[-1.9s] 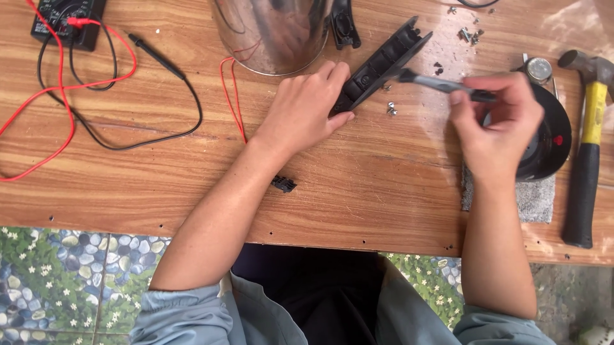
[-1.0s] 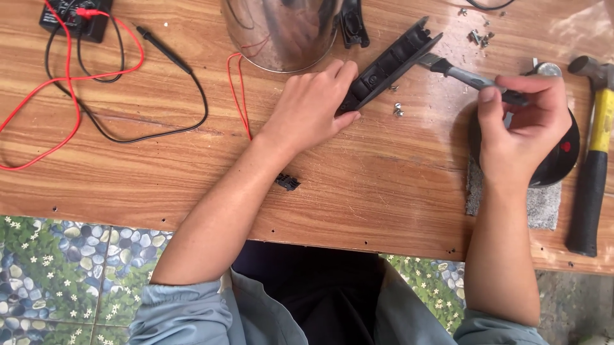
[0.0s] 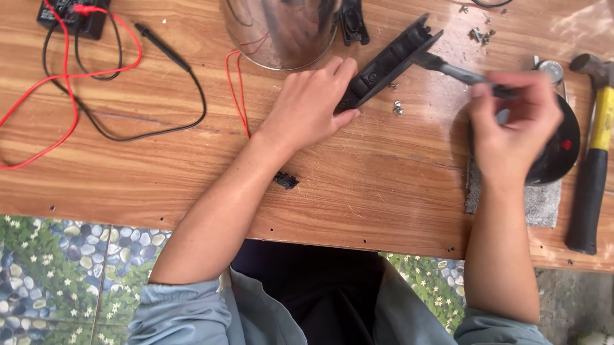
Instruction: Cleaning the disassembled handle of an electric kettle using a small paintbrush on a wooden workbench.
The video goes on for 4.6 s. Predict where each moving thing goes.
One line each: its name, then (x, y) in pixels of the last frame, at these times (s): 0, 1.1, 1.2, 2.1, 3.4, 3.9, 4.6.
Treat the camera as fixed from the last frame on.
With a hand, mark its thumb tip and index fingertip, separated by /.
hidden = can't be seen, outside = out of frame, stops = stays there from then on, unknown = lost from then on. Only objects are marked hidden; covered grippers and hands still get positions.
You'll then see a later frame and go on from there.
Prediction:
small paintbrush: (460, 74) (466, 72) (440, 88) (458, 79) (447, 78) (440, 84) (470, 72)
left hand: (358, 116)/(344, 84) (360, 116)/(346, 81) (360, 116)/(346, 84) (358, 115)/(345, 80) (360, 115)/(348, 79) stops
right hand: (478, 82)/(492, 80) (477, 78)/(492, 79) (462, 94)/(471, 90) (480, 85)/(493, 74) (466, 92)/(463, 86) (470, 88)/(459, 84) (470, 91)/(472, 75)

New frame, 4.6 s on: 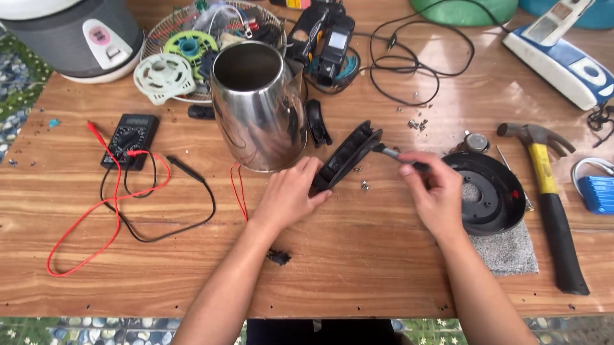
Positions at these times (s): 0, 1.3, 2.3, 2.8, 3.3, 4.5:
small paintbrush: (397, 155) (392, 165) (400, 155) (395, 155) (377, 173) (407, 164)
right hand: (402, 167)/(399, 157) (413, 163)/(405, 165) (402, 160)/(410, 155) (401, 164)/(403, 151) (375, 187)/(375, 177) (435, 153)/(435, 159)

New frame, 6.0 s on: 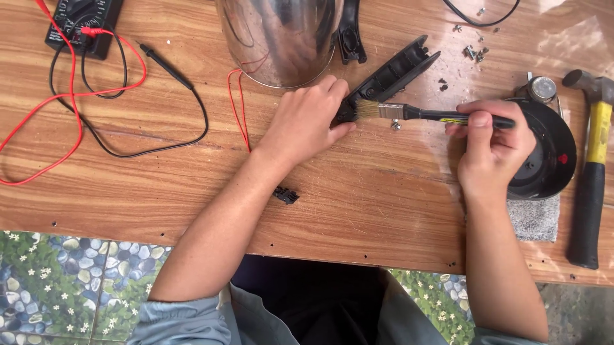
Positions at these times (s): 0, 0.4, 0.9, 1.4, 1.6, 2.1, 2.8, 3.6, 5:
small paintbrush: (434, 115) (509, 81) (484, 81) (476, 82) (486, 86) (480, 84) (454, 94) stops
long black kettle handle: (385, 81) (382, 82) (382, 82) (380, 81) (379, 80) (385, 75) (377, 71) stops
yellow and black claw hammer: (594, 163) (594, 163) (594, 163) (594, 163) (594, 163) (594, 163) (594, 163) (575, 132) (475, 126)
left hand: (357, 130)/(339, 101) (356, 129)/(338, 102) (356, 129)/(339, 102) (356, 129)/(339, 101) (355, 128)/(341, 96) (364, 122)/(346, 91) (353, 110)/(333, 86) (360, 103)/(353, 71) (357, 106)/(349, 77)
right hand: (483, 110)/(470, 113) (561, 102)/(547, 96) (518, 89)/(504, 92) (504, 90)/(492, 88) (529, 103)/(510, 94) (480, 96)/(473, 86) (601, 171)/outside (530, 167)/(552, 132) (464, 168)/(488, 106)

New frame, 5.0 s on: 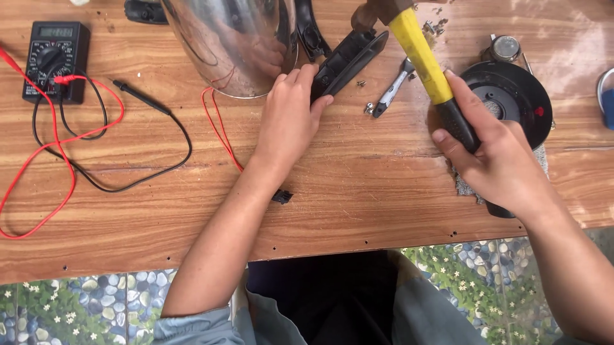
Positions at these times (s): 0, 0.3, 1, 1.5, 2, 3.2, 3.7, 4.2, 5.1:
small paintbrush: (402, 77) (402, 77) (402, 77) (402, 77) (424, 66) (408, 78) (422, 66) (442, 53) (399, 79)
yellow and black claw hammer: (440, 98) (440, 103) (595, 93) (574, 102) stops
right hand: (440, 139)/(451, 76) (442, 146)/(450, 81) (588, 105)/(582, 107) (427, 99)/(395, 82) (425, 74)/(416, 55) (424, 79)/(421, 75) (434, 71)/(431, 66) (446, 64)/(447, 60) (406, 88)/(402, 78)

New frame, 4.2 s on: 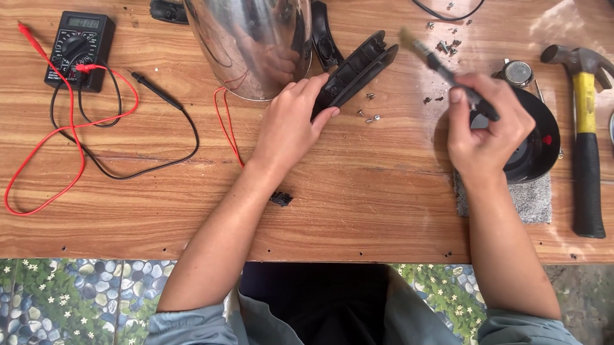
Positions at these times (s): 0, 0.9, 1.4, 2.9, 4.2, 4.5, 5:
small paintbrush: (448, 75) (409, 96) (410, 94) (393, 101) (401, 97) (385, 108) (406, 99)
long black kettle handle: (353, 74) (352, 74) (353, 76) (390, 67) (390, 67) (360, 74) (357, 83)
left hand: (337, 111)/(326, 76) (336, 113)/(325, 79) (336, 116)/(328, 77) (466, 155)/(493, 154) (387, 111)/(375, 75) (336, 120)/(321, 78) (337, 123)/(322, 93)
right hand: (456, 85)/(457, 81) (414, 106)/(412, 95) (411, 105)/(405, 97) (390, 122)/(386, 111) (402, 115)/(400, 90) (387, 134)/(380, 115) (404, 109)/(403, 93)

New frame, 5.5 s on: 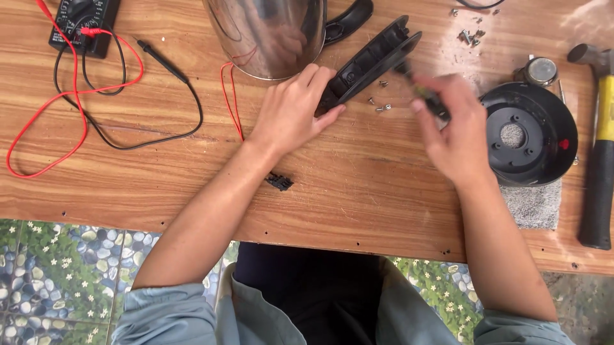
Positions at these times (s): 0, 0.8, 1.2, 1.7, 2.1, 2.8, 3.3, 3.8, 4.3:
small paintbrush: (419, 87) (410, 83) (383, 109) (424, 86) (432, 81) (448, 74) (380, 126) (451, 72) (382, 114)
left hand: (343, 108)/(328, 82) (342, 105)/(324, 82) (340, 107)/(318, 83) (338, 110)/(320, 86) (342, 113)/(324, 86) (341, 115)/(322, 86) (337, 117)/(321, 89) (341, 116)/(322, 88) (333, 116)/(325, 86)
right hand: (415, 100)/(419, 83) (415, 109)/(416, 96) (390, 136)/(390, 118) (435, 109)/(434, 99) (436, 104)/(434, 98) (455, 93)/(455, 84) (389, 148)/(384, 136) (451, 97)/(451, 90) (380, 138)/(380, 122)

